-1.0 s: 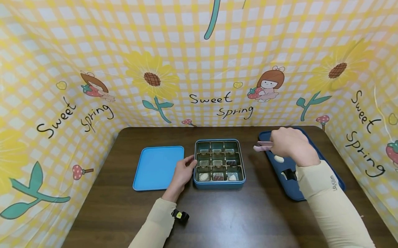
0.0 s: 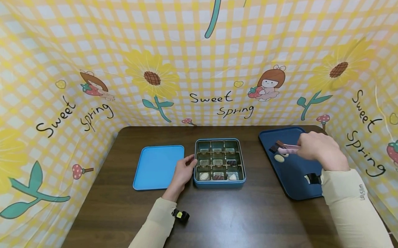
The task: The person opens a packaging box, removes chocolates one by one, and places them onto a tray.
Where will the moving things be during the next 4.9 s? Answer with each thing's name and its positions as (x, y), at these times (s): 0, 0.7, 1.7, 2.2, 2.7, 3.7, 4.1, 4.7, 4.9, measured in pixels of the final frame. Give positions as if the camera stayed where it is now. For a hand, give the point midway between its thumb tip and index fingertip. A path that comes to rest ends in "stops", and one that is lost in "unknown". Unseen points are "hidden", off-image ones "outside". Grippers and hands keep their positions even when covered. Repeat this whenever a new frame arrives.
pink tongs: (289, 149) (301, 156) (300, 162) (285, 148) (258, 147) (237, 159) (234, 160) stops
dark oval chocolate: (281, 148) (293, 155) (292, 161) stops
right hand: (289, 151) (301, 158) (301, 163) (284, 153) (257, 150) (238, 159) (234, 159) stops

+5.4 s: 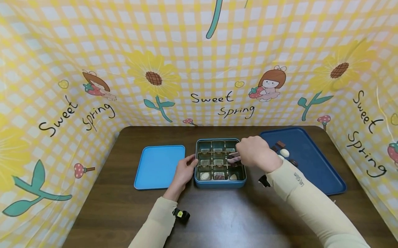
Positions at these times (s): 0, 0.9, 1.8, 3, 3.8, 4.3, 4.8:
pink tongs: (235, 158) (241, 149) (257, 147) (285, 152) (304, 155) (308, 158) (309, 160)
dark rectangular chocolate: (231, 158) (234, 150) (250, 146) (278, 150) (296, 154) (301, 157) (301, 160)
right hand: (236, 157) (242, 150) (258, 150) (284, 155) (305, 159) (309, 162) (309, 164)

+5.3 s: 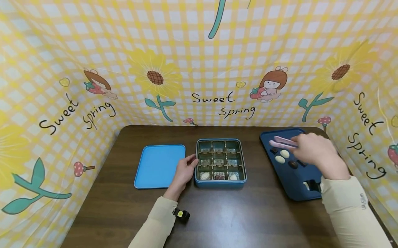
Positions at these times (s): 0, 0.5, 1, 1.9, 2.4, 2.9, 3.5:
pink tongs: (284, 143) (226, 157) (209, 172) (205, 174) (205, 173) (204, 175) (209, 166)
white oval chocolate: (205, 176) (205, 176) (205, 176) hidden hidden hidden (204, 168)
right hand: (282, 145) (225, 158) (211, 171) (203, 171) (204, 170) (201, 172) (211, 164)

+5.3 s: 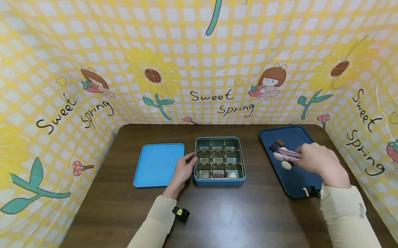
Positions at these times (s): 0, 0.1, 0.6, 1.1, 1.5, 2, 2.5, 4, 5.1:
pink tongs: (289, 156) (275, 150) (228, 168) (219, 174) (220, 174) (224, 164) (242, 154) (290, 156) (234, 173)
brown rectangular chocolate: (218, 175) (218, 175) (218, 175) (218, 175) (218, 174) (219, 164) (234, 153) hidden (300, 170)
right hand: (284, 159) (272, 154) (229, 168) (219, 172) (220, 172) (228, 165) (243, 156) (281, 163) (235, 171)

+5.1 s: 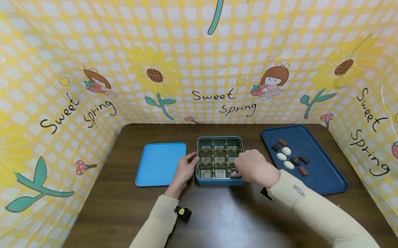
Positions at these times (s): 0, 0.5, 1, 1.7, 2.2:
pink tongs: (236, 173) (251, 159) (274, 166) (305, 177) (292, 162)
white oval chocolate: (234, 174) (242, 160) (265, 166) (293, 174) (293, 174)
right hand: (237, 171) (254, 162) unknown

